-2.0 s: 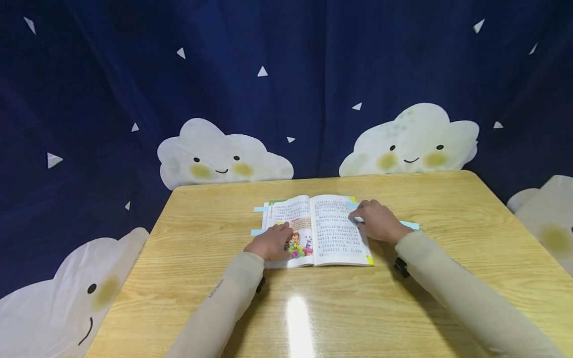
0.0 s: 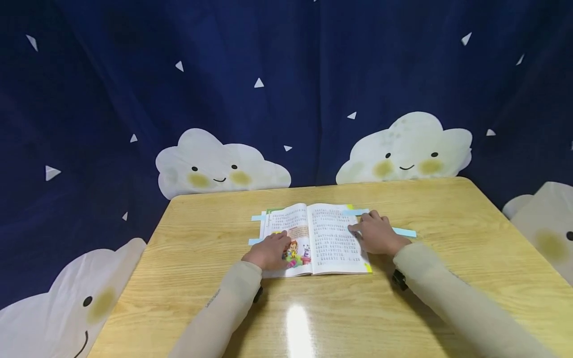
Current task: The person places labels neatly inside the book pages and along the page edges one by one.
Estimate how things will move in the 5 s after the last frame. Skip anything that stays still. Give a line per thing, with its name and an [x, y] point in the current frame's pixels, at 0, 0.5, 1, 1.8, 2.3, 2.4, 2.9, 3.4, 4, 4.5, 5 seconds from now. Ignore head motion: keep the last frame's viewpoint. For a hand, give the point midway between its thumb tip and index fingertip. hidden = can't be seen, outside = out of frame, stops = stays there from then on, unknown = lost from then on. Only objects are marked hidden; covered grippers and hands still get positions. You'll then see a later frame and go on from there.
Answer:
right hand: [354, 231] [371, 216] [403, 216] [402, 231] [402, 231] [403, 231] [403, 231] [403, 231] [404, 232] [396, 229] [395, 231]

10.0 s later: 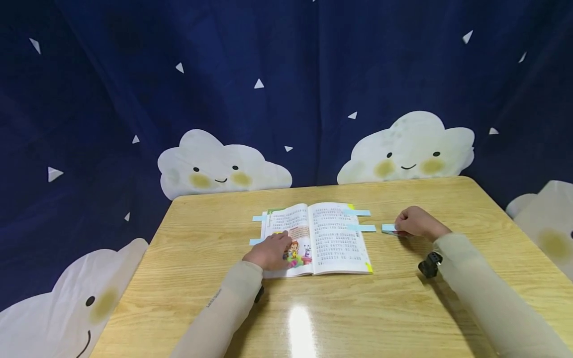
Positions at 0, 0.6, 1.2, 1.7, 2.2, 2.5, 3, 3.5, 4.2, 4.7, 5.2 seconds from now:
light blue sticky label: [392, 228] [390, 229] [364, 239] [359, 248] stops
right hand: [398, 229] [396, 229] [370, 236] [365, 246] [366, 247] [366, 246] [368, 246] [359, 251] [360, 255] [365, 253] [370, 256]

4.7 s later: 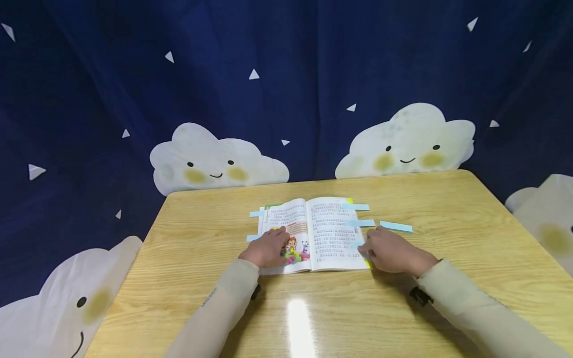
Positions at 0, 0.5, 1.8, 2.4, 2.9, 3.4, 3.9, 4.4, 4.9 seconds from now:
children's picture book: [311, 235] [311, 235] [311, 235] [307, 232] [307, 231] [305, 228] [308, 228] [318, 226] [323, 224]
light blue sticky label: [357, 245] [357, 246] [368, 250] stops
left hand: [292, 250] [292, 249] [287, 245] [246, 253] [254, 256] [260, 240] [284, 233] [315, 236] [320, 239]
right hand: [364, 250] [370, 253] [305, 249] [298, 245] [298, 242] [296, 238] [293, 231] [307, 236] [330, 243]

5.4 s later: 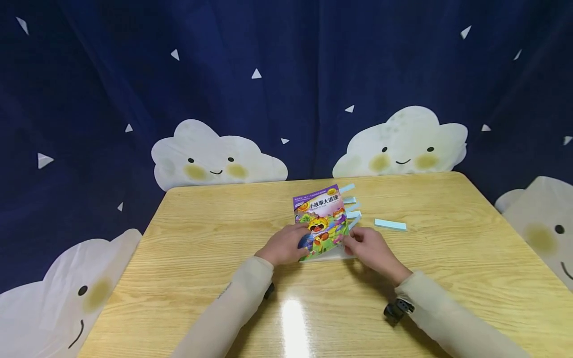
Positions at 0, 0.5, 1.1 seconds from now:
right hand: [346, 243] [355, 260] [347, 241]

